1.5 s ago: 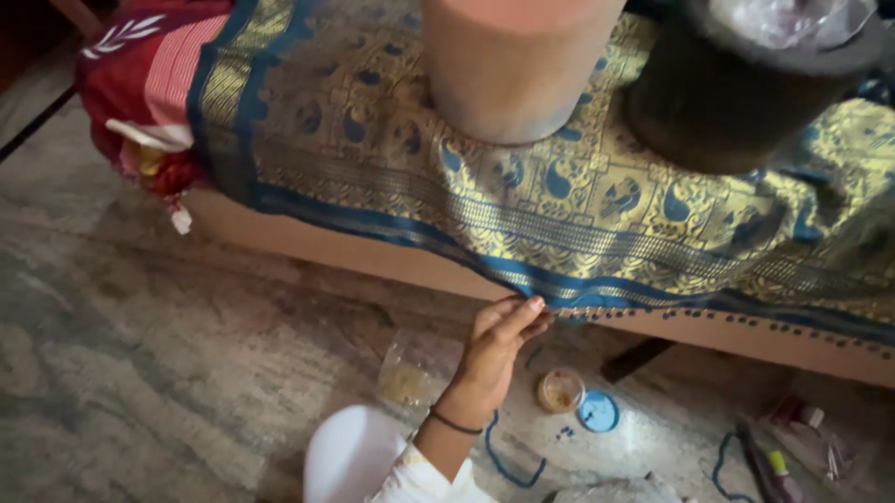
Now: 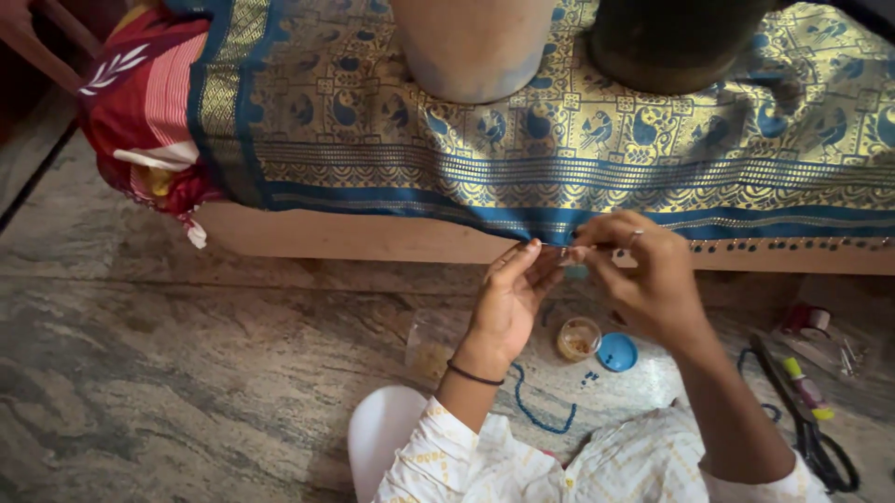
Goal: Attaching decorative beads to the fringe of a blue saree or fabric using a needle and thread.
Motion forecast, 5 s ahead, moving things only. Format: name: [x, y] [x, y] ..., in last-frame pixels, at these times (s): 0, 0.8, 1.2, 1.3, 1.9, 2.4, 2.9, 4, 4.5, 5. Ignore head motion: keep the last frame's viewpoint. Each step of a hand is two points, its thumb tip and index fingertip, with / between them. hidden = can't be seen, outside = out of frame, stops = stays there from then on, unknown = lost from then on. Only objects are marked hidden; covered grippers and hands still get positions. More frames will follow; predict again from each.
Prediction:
sewing needle with thread: [557, 247] [678, 214] [670, 231] [659, 237] [641, 257] [576, 242] [665, 242] hidden hidden hidden
left hand: [533, 246]/[551, 244] [541, 245]/[558, 244] [545, 244]/[565, 242] [543, 243]/[562, 243] [542, 242]/[560, 245] [544, 242]/[564, 242] [550, 244]/[561, 241] [567, 231]/[576, 229] [588, 259]/[603, 260] [575, 274]/[583, 268]
right hand: [584, 250]/[585, 242] [692, 219]/[685, 208] [691, 237]/[685, 226] [681, 243]/[676, 232] [658, 263]/[654, 251] [597, 244]/[599, 234] [702, 250]/[699, 251] unknown

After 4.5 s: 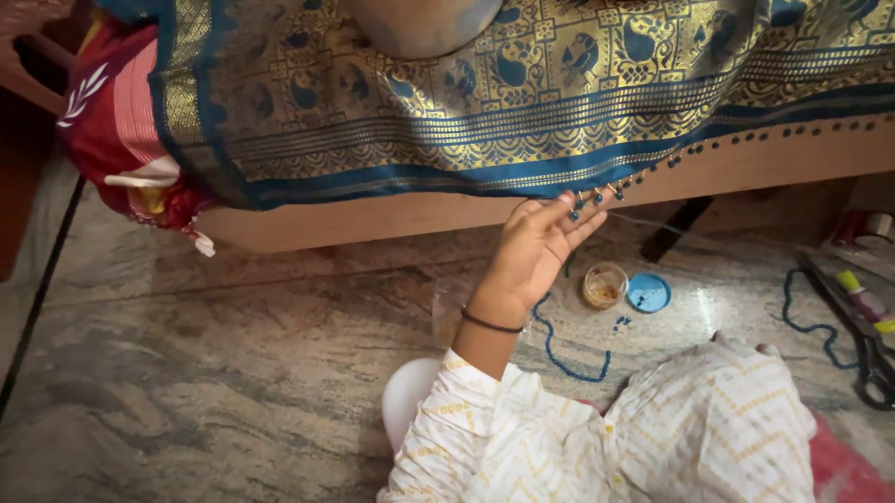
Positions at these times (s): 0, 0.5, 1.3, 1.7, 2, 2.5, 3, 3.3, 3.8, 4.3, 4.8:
blue and gold saree: [506, 87] [509, 82] [508, 68] [510, 74] [508, 73] [511, 70] [499, 70] stops
left hand: [568, 201]/[584, 200] [561, 219]/[569, 212] [558, 204]/[560, 208] [560, 211]/[557, 215] [560, 211]/[559, 216] [556, 202]/[565, 198] [559, 187]/[565, 187] [550, 195]/[564, 199] [554, 184]/[554, 190] [544, 185]/[546, 187] [552, 188]/[546, 194]

